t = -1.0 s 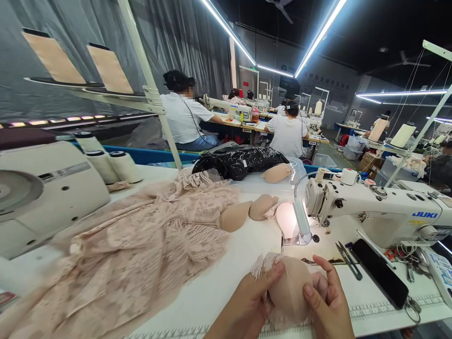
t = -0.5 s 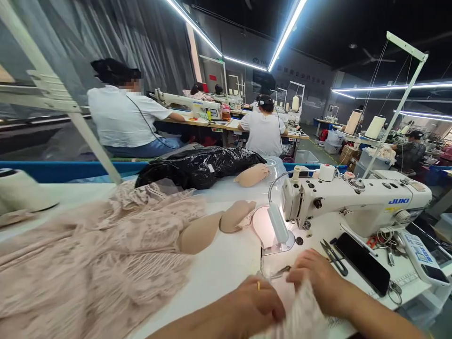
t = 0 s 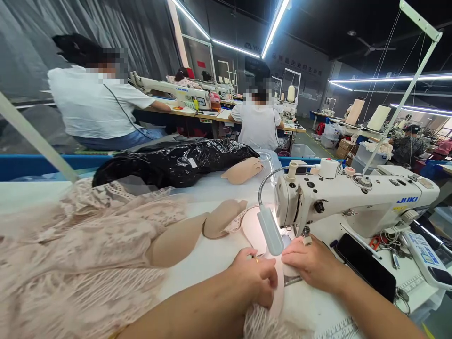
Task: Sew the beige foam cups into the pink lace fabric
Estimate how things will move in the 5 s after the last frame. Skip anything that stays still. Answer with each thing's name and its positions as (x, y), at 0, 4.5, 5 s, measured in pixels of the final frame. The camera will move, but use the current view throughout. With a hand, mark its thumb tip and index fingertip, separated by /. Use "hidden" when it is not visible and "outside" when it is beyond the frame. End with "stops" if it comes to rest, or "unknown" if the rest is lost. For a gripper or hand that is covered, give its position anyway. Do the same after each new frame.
beige foam cup with pink lace: (282, 301) (280, 261) (283, 261)
right hand: (293, 260)/(281, 270) (300, 252)/(285, 249) (302, 247)/(290, 245)

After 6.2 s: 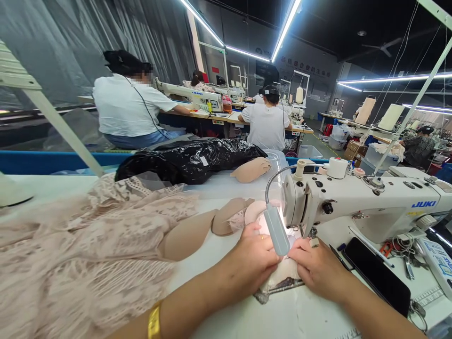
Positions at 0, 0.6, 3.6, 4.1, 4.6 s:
beige foam cup with pink lace: (282, 268) (275, 260) hidden (250, 313) (242, 334)
beige foam cup: (254, 215) (254, 215) (254, 215) (254, 215) (240, 237)
black thread snips: hidden hidden (339, 253) (265, 329) (328, 274)
left hand: (272, 257)/(273, 270) (256, 253)/(252, 265) unknown
right hand: (304, 262)/(288, 264) (304, 261)/(290, 262) (331, 252)/(331, 255) (276, 336)/outside (325, 285)/(319, 278)

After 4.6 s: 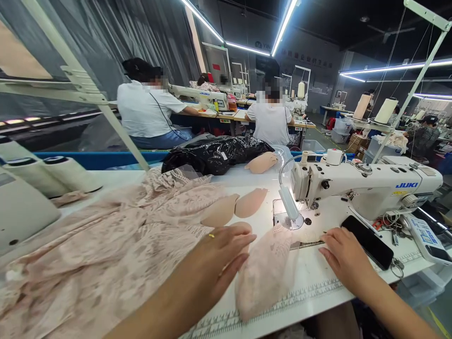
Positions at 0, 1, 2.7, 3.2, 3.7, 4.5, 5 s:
beige foam cup with pink lace: (265, 271) (281, 281) (265, 219) (261, 222) (262, 222) (268, 220) (272, 219)
black thread snips: (326, 242) (339, 239) stops
left hand: (251, 250)/(255, 237) (240, 259)/(247, 255) (259, 250)/(275, 252) (275, 238)/(274, 250) (280, 238)/(287, 242) (281, 228)/(291, 230) (282, 223)/(291, 230)
right hand: (324, 247)/(319, 243) (295, 229)/(297, 243) (284, 245)/(286, 252) (294, 245)/(285, 252) (298, 241)/(290, 246) (301, 233)/(297, 238) (302, 233)/(295, 236)

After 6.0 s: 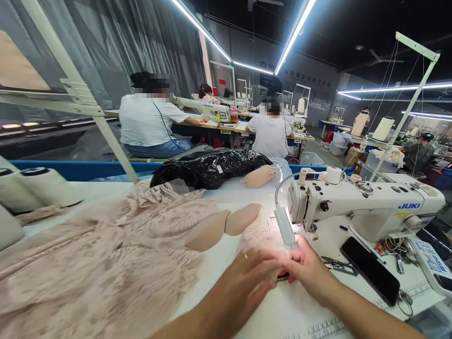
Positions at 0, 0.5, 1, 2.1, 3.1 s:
beige foam cup with pink lace: (267, 245) (259, 299) (268, 307) (282, 289) (278, 278)
left hand: (268, 286)/(282, 277) (260, 294)/(260, 276) (248, 279)/(258, 271) (267, 274)/(267, 263) (272, 249)/(274, 251)
right hand: (279, 261)/(281, 245) (266, 319)/(261, 289) (278, 315)/(293, 252) (292, 295)/(303, 247) (291, 297)/(304, 247)

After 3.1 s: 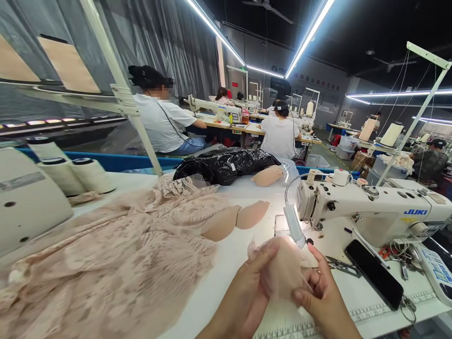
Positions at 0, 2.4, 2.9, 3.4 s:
beige foam cup with pink lace: (284, 270) (294, 266) (294, 259) (294, 255)
left hand: (280, 242)/(281, 245) (274, 264)/(275, 272) (271, 256)/(279, 261) (272, 257)/(282, 263)

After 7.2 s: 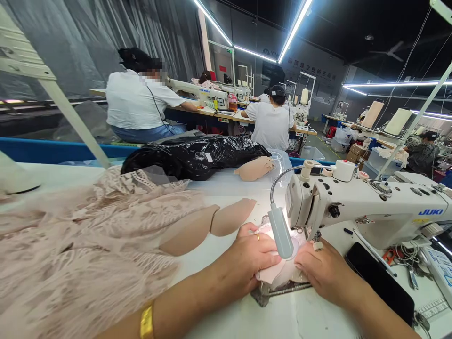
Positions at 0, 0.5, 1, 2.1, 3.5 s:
beige foam cup with pink lace: (282, 261) (286, 262) (280, 260) (267, 226) (269, 229)
right hand: (304, 260)/(302, 272) (307, 256)/(306, 268) (295, 282)/(293, 293) (301, 260)/(288, 259) (233, 303)/(231, 306)

